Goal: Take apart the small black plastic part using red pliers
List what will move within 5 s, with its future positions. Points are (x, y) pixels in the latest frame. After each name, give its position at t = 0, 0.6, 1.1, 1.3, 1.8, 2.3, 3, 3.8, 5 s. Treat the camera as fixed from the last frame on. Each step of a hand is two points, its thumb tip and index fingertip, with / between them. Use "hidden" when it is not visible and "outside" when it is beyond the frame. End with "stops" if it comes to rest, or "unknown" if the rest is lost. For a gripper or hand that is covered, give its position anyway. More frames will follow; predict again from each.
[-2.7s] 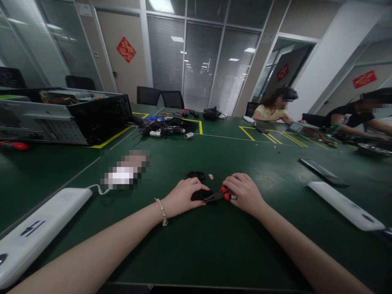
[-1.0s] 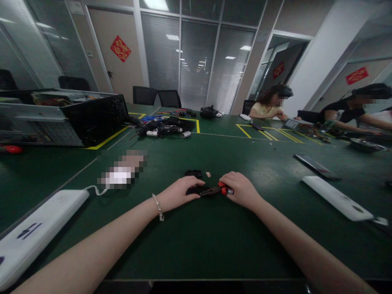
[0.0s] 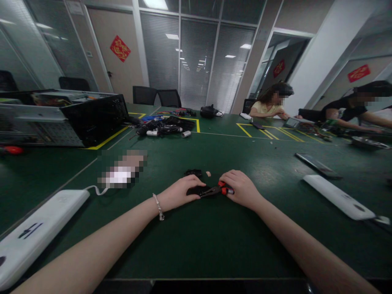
left hand: (199, 198)/(208, 187) (199, 199)/(208, 187) (198, 199)/(207, 183) (200, 200)/(206, 186) (200, 199)/(203, 188) (199, 199)/(205, 190) (200, 200)/(202, 189) (200, 200)/(201, 191) (200, 199)/(205, 187)

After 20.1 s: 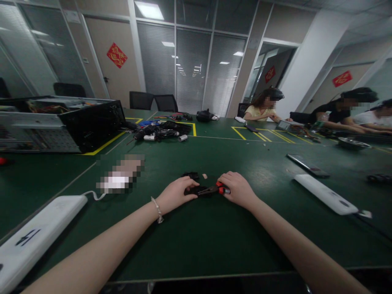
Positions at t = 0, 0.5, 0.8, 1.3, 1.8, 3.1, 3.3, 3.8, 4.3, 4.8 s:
left hand: (196, 197)/(199, 187) (195, 196)/(199, 185) (196, 197)/(198, 184) (194, 196)/(196, 184) (196, 195)/(192, 186) (201, 198)/(191, 189) (201, 199)/(191, 189) (197, 194)/(194, 184) stops

